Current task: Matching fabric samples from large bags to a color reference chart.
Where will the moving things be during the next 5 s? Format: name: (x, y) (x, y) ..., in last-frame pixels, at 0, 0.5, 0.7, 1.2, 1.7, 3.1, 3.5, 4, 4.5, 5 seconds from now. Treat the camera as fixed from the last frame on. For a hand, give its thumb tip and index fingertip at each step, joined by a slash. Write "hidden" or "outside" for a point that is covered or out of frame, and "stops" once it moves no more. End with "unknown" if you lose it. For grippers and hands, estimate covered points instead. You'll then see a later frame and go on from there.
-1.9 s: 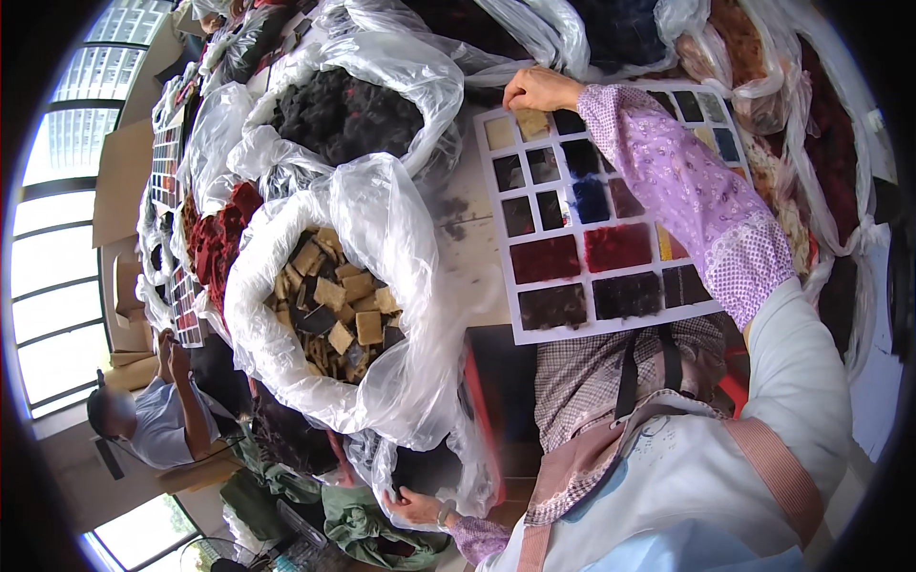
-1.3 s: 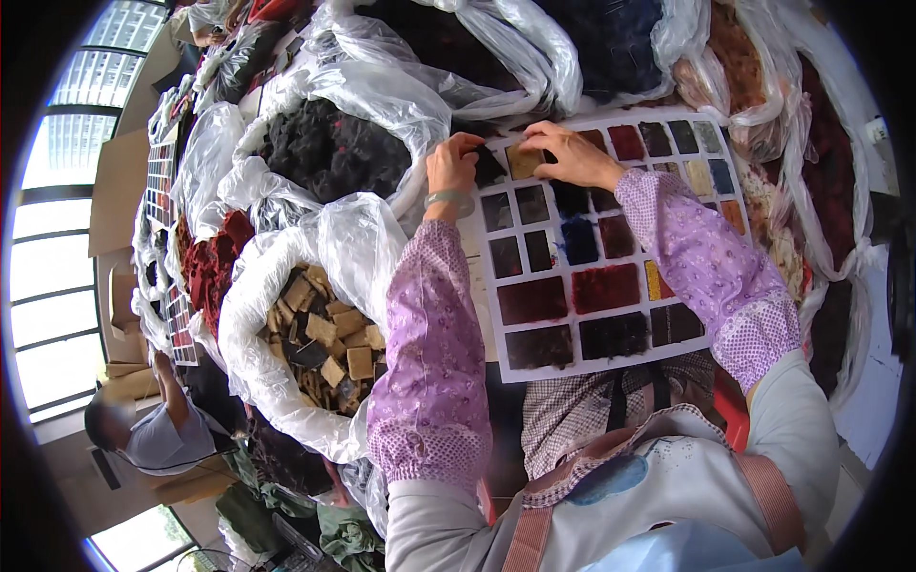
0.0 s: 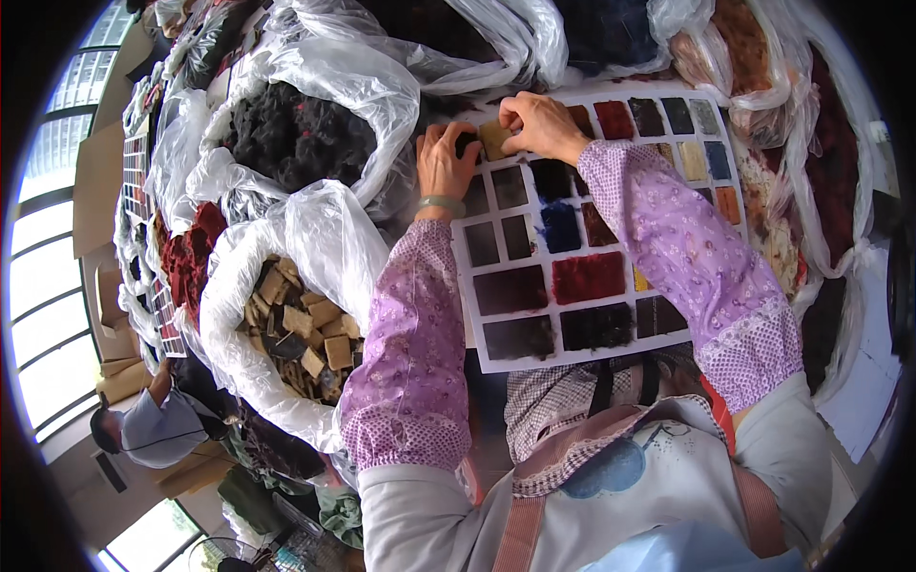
dark grey fabric swatch: hidden hidden hidden hidden hidden hidden hidden hidden (307, 116) (474, 193)
dark purple fabric swatch: hidden hidden hidden hidden hidden hidden hidden hidden (473, 18) (510, 186)
left hand: (474, 146)/(469, 132) (475, 165)/(475, 145) (477, 156)/(474, 144) (462, 160)/(459, 133) (459, 186)/(439, 150) (280, 92)/(257, 83) (294, 118)/(285, 110) (281, 119)/(259, 116) (304, 133)/(296, 114) (479, 226)/(482, 203)
right hand: (510, 142)/(511, 124) (508, 150)/(504, 135) (505, 149)/(504, 134) (497, 155)/(489, 131) (473, 140)/(473, 115) (442, 2)/(436, 1) (407, 12)/(402, 13) outside (487, 13)/(480, 9) (499, 163)/(495, 164)

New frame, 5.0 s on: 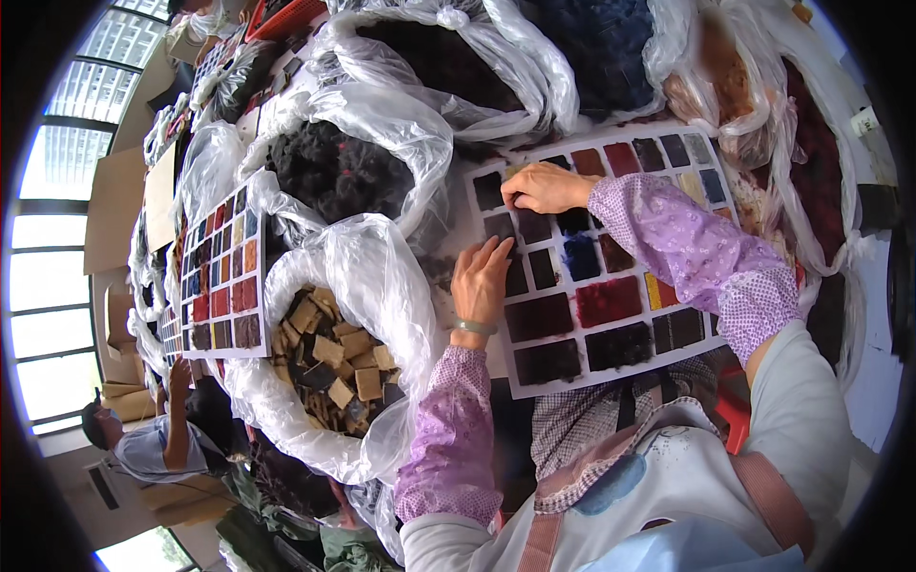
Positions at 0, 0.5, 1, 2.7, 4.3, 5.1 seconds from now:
white swatch chart: (222, 275) (222, 275) (222, 275) (222, 275) (218, 288) (352, 358)
left hand: (503, 261)/(507, 239) (497, 251)/(505, 240) (560, 119)/(565, 113) (504, 263)/(506, 252) (247, 341)/(254, 336) (385, 455)/(384, 419)
right hand: (520, 203)/(515, 205) (522, 225)/(520, 220) (714, 103)/(713, 90) (540, 257)/(535, 238) (534, 344)/(525, 297) (468, 323)/(450, 297)

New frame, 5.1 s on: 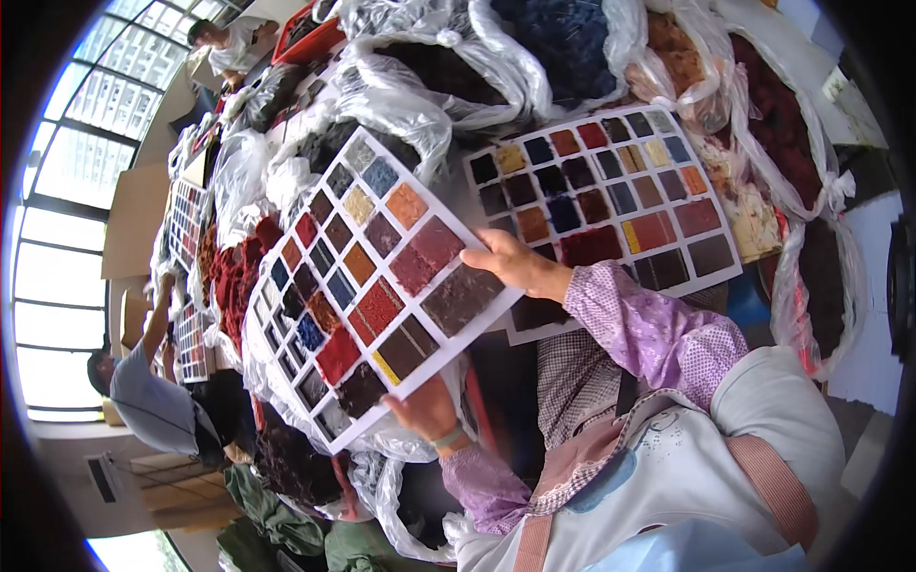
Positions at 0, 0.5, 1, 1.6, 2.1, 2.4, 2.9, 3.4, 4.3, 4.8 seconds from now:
white swatch chart: (365, 286) (607, 215) (614, 207) (599, 209) stops
burgundy fabric swatch: hidden hidden hidden hidden hidden hidden (767, 106) (512, 253) (534, 257) (520, 260)
dark brown fabric swatch: hidden hidden hidden hidden hidden hidden hidden (761, 244) (547, 299) (536, 298)
left hand: (387, 396)/(389, 361) (507, 337)/(475, 313) (503, 327)/(472, 311) (779, 134)/(777, 121) (777, 109)/(788, 92) (785, 108)/(790, 106) (747, 91)/(753, 84) (487, 244)/(492, 235) (535, 284)/(521, 246) (534, 291)/(512, 257)
right hand: (466, 252)/(452, 238) (725, 231)/(720, 213) (724, 237)/(725, 216) (796, 274)/(814, 265) (818, 272)/(822, 271) (830, 290)/(835, 293) (830, 315)/(836, 310) (773, 251)/(769, 225) (562, 319)/(553, 305) (545, 283)/(532, 256)

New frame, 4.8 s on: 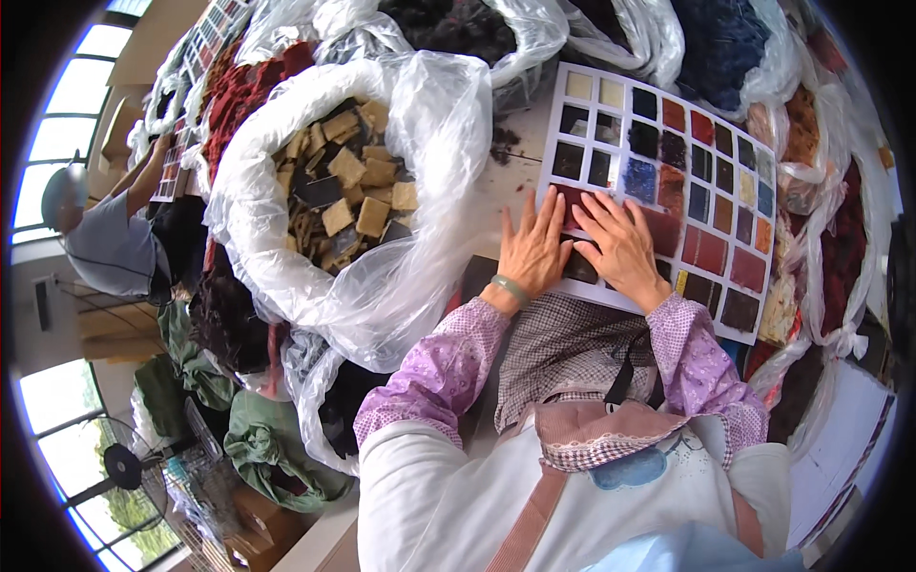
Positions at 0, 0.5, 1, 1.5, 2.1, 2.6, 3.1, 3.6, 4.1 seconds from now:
left hand: (562, 246)/(559, 201) (306, 347)/(302, 339) (396, 381)/(394, 373) (344, 400)/(338, 395) (548, 78)/(553, 63) (557, 90)/(563, 82) (563, 100)/(575, 95) (414, 29)/(425, 22) (395, 7)/outside
right hand: (580, 244)/(581, 211) (425, 196)/(418, 195) (408, 191)/(409, 187) (619, 82)/(621, 80) (599, 107)/(597, 91) (601, 110)/(593, 83) (602, 107)/(601, 94) (606, 49)/(605, 41) (605, 55)/(613, 38)

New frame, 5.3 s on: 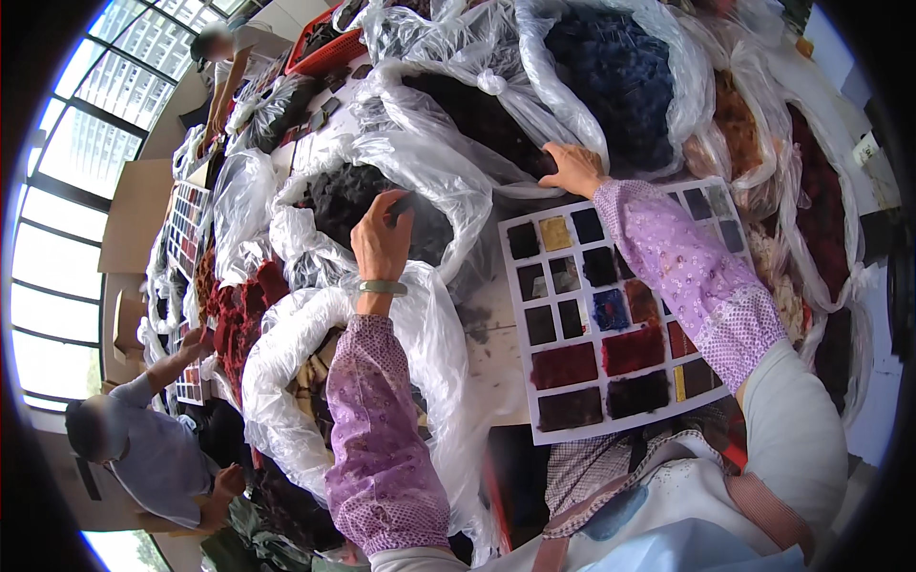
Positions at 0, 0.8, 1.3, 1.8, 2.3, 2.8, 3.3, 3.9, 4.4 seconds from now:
dark grey fabric swatch: (399, 206) (452, 233) (463, 232) (503, 268) (529, 281) (529, 283) stops
dark purple fabric swatch: hidden hidden (560, 147) (561, 141) (563, 265) (562, 276) stops
left hand: (405, 213)/(400, 196) (454, 235)/(449, 215) (467, 242)/(463, 223) (497, 260)/(490, 243) (524, 270)/(519, 258) (534, 298)/(531, 276) (520, 273)/(528, 254) (616, 94)/(617, 92) (608, 74)/(609, 60)
right hand: (542, 175)/(546, 149) (555, 171)/(542, 160) (565, 131)/(555, 123) (585, 133)/(573, 121) (572, 243)/(556, 242) (570, 289)/(569, 273) (666, 224)/(667, 219) (718, 166)/(715, 152) (730, 158)/(725, 139)

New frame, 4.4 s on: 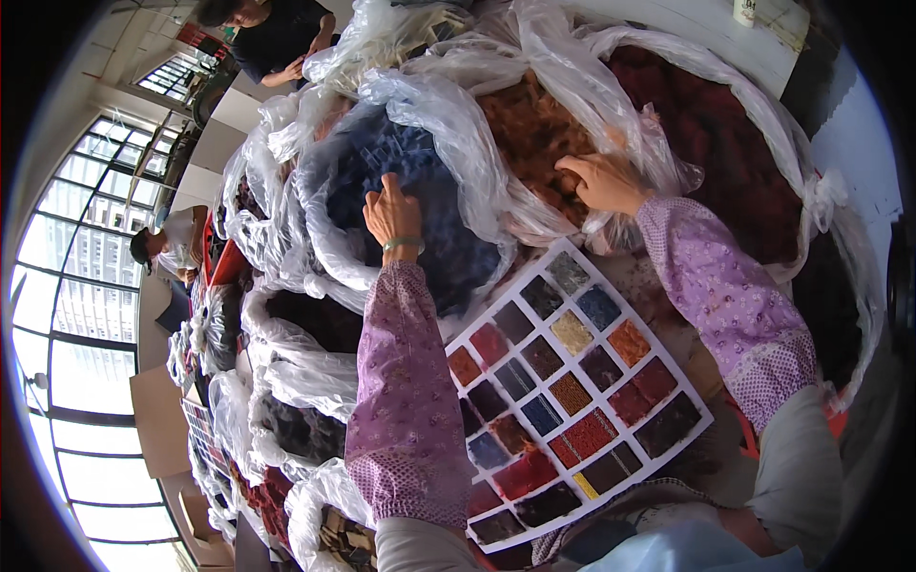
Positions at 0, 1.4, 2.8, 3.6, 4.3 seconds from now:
white swatch chart: hidden (298, 534) (298, 534) (298, 522) (378, 513)
blue fabric swatch: hidden (429, 448) (450, 458) stops
orange-brown fabric swatch: hidden (588, 135) (470, 455) stops
left hand: (405, 194)/(396, 181) (407, 453)/(409, 429) (460, 479)/(451, 459) outside/(342, 568) outside/(414, 571)
right hand: (583, 180)/(565, 162) (608, 128)/(618, 121) (470, 452)/(466, 447) (477, 533)/(456, 494) (426, 517)/(413, 490)

